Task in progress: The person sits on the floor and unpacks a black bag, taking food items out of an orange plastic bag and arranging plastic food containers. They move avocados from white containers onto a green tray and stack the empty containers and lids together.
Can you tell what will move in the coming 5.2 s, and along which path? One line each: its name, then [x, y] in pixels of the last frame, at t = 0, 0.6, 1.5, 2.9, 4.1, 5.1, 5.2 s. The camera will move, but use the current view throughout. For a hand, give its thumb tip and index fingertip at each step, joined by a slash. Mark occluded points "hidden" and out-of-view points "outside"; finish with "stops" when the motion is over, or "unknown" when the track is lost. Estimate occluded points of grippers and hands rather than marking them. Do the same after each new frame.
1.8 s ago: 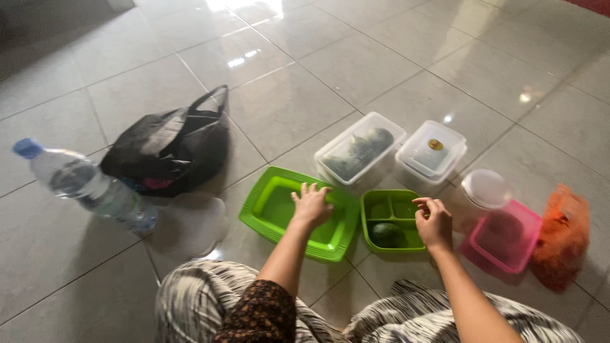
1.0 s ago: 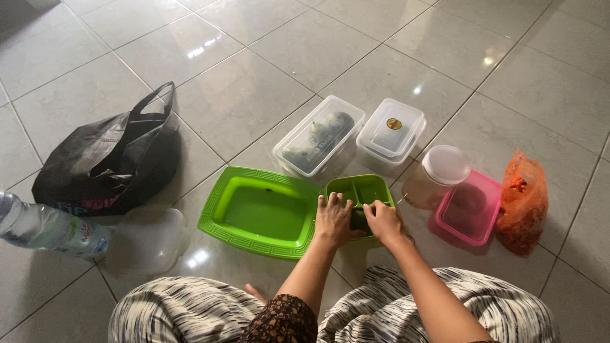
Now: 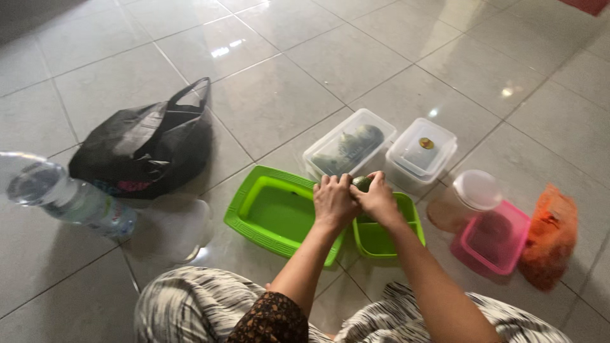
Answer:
green divided lunch box: [389, 227] [389, 227] [389, 227] [389, 227] [389, 227] [401, 224] [400, 225]
translucent lunch box lid: [172, 229] [172, 229] [167, 226] [363, 194] [387, 218] [399, 220] [398, 222]
dark green avocado: [360, 185] [321, 200] [330, 209] stops
left hand: [357, 195]/[349, 183] [315, 204]/[310, 201] [174, 227]/[154, 256] [338, 195]/[322, 180] [365, 219]/[359, 214] [383, 218]/[368, 210] [378, 219]/[366, 212]
right hand: [349, 188]/[373, 177] [315, 197]/[334, 192] [200, 218]/[200, 197] [391, 182]/[406, 180] [415, 208]/[420, 209] [418, 204]/[434, 215] [417, 208]/[431, 220]

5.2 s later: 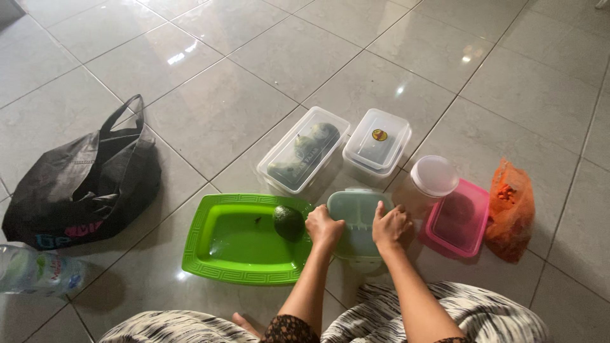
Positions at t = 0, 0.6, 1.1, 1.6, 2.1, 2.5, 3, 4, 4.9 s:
green divided lunch box: [360, 229] [358, 225] [355, 223] [360, 223] [361, 228] [357, 238] [365, 241] [402, 220] [396, 212]
translucent lunch box lid: [360, 224] [358, 219] [355, 216] [360, 218] [360, 224] [357, 233] [367, 235] [403, 215] [396, 206]
pink plastic container: [456, 222] [456, 222] [456, 222] [456, 222] [456, 222] [456, 222] [456, 222] [459, 217] [441, 224]
pink plastic lid: [458, 218] [458, 218] [458, 218] [458, 218] [458, 218] [458, 218] [458, 218] [462, 213] [444, 221]
clear jar with white lid: [426, 187] [426, 187] [426, 187] [426, 187] [426, 187] [426, 187] [430, 184] [505, 166] [505, 166]
left hand: [341, 222]/[328, 216] [338, 225]/[329, 196] [363, 264]/[347, 207] [335, 248]/[332, 198] [351, 239]/[321, 227] [333, 216]/[319, 204] [340, 220]/[316, 213] [381, 230]/[349, 215] [423, 242]/[419, 241]
right hand: [380, 204]/[397, 213] [349, 194]/[357, 190] [351, 190]/[358, 186] [362, 189]/[374, 189] [369, 193]/[383, 194] [378, 198]/[391, 206] [430, 181]/[439, 172] [440, 240]/[442, 231] [437, 214]/[440, 200]

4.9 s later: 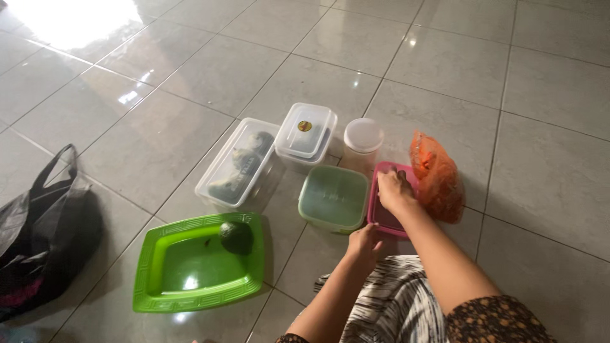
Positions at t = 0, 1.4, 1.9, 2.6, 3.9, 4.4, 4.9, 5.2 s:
pink plastic container: [392, 202] [385, 209] [374, 202] [363, 189] [302, 263] [300, 250] [293, 253] [293, 253]
pink plastic lid: [393, 198] [387, 205] [375, 197] [365, 186] [293, 266] [291, 252] [296, 244] hidden
orange plastic bag of food: [438, 179] [438, 179] [419, 179] [412, 160] [384, 179] stops
left hand: [375, 222]/[375, 223] [385, 235]/[377, 234] [366, 231]/[365, 229] [350, 224]/[349, 219] [292, 304]/[295, 302] [300, 282]/[291, 273] [342, 180]/[329, 161] [404, 106]/[387, 93]
right hand: [381, 193]/[382, 180] [387, 171]/[384, 159] [420, 190]/[427, 182] [396, 180]/[400, 179] [309, 222]/[309, 216] [300, 235]/[302, 210] [381, 128]/[386, 120] [427, 131]/[448, 111]

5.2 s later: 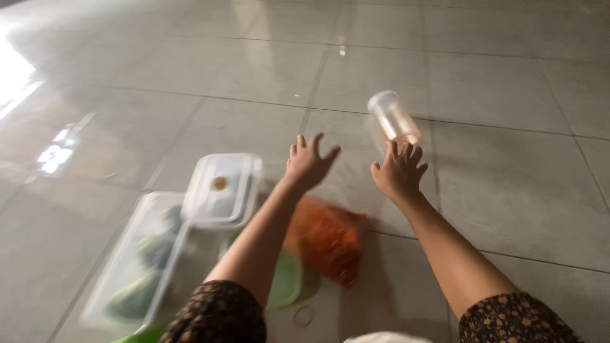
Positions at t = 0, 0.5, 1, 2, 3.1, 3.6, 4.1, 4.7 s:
pink plastic container: [253, 326] [253, 326] [253, 326] [253, 326] [262, 319] [263, 326] [255, 340] outside
pink plastic lid: hidden hidden hidden hidden outside outside outside [278, 262]
clear jar with white lid: [394, 119] [441, 102] [366, 141] [306, 164] [307, 176] stops
left hand: [340, 150]/[320, 133] [384, 137]/[374, 135] [370, 133]/[341, 122] [308, 183]/[282, 140] outside/[211, 328] outside/[212, 317] outside/[207, 321] outside/[195, 325]
right hand: [374, 164]/[392, 139] [428, 124]/[447, 99] [373, 164]/[388, 149] [328, 186]/[326, 154] [251, 325]/[233, 274] [253, 329]/[240, 269] [208, 284]/[211, 274] [301, 289]/[293, 276]

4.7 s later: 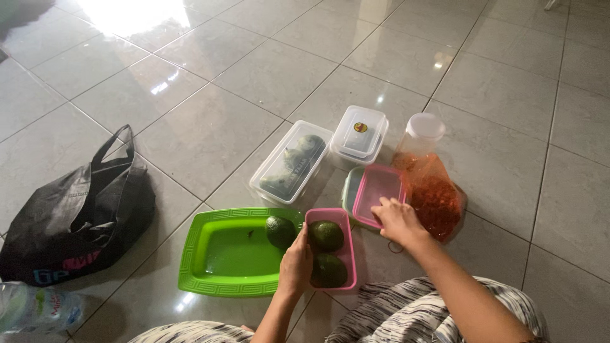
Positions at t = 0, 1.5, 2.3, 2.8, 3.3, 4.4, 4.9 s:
green avocado: [326, 235] [270, 216] [214, 234] [222, 229] [224, 228] [214, 221] [204, 233]
green avocado: [328, 270] [328, 270] [333, 269] [334, 239] [345, 247] [248, 214] [234, 224]
pink plastic lid: [380, 196] [367, 192] stops
left hand: [307, 245]/[304, 222] [270, 218]/[266, 206] [230, 233]/[199, 229] [238, 236]/[205, 223] [239, 234]/[205, 223] [222, 224]/[196, 218] [244, 234]/[228, 214]
right hand: [385, 229]/[380, 217] [272, 216]/[275, 202] [323, 284]/[328, 258] [323, 254]/[326, 243] [331, 248]/[336, 236] [238, 217]/[252, 192] [305, 200]/[302, 189]

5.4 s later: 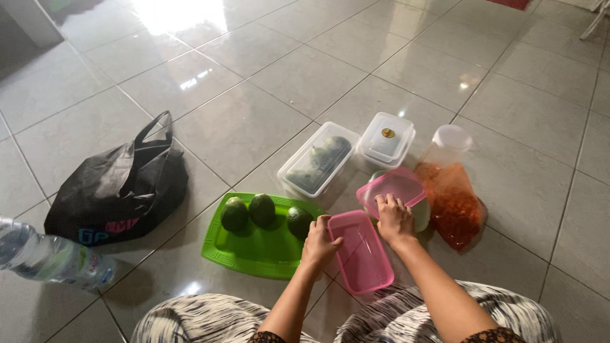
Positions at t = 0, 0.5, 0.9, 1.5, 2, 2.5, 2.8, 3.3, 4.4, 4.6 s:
green plastic tray: [262, 235] [262, 235] [262, 235] [262, 235] [262, 235] [262, 235] [262, 235] [262, 235] [253, 205] [251, 208]
pink plastic container: [360, 252] [353, 249] [354, 248] [358, 252] [356, 254] [363, 209] [397, 203] [407, 196] stops
pink plastic lid: [392, 192] [379, 195] [354, 244] [358, 248] [355, 251] [363, 205] [397, 200] [408, 191] stops
long clear container lid: [318, 158] [318, 158] [318, 158] [318, 158] [318, 158] [318, 158] [318, 158] [318, 158] [316, 154] [344, 132]
left hand: [342, 239]/[328, 217] [329, 231]/[324, 211] [332, 228]/[328, 218] [340, 242]/[327, 221] [337, 242]/[324, 237] [342, 192]/[335, 191] [389, 222]/[384, 194] [350, 224]/[353, 205] [275, 248]/[278, 248] [269, 253]/[276, 249]
right hand: [380, 219]/[378, 198] [410, 167]/[405, 161] [367, 208]/[369, 208] [365, 208]/[366, 207] [368, 210]/[369, 207] [387, 186]/[394, 178] [428, 192]/[428, 183] [369, 182]/[365, 170] [330, 181]/[313, 170] [354, 166]/[349, 160]

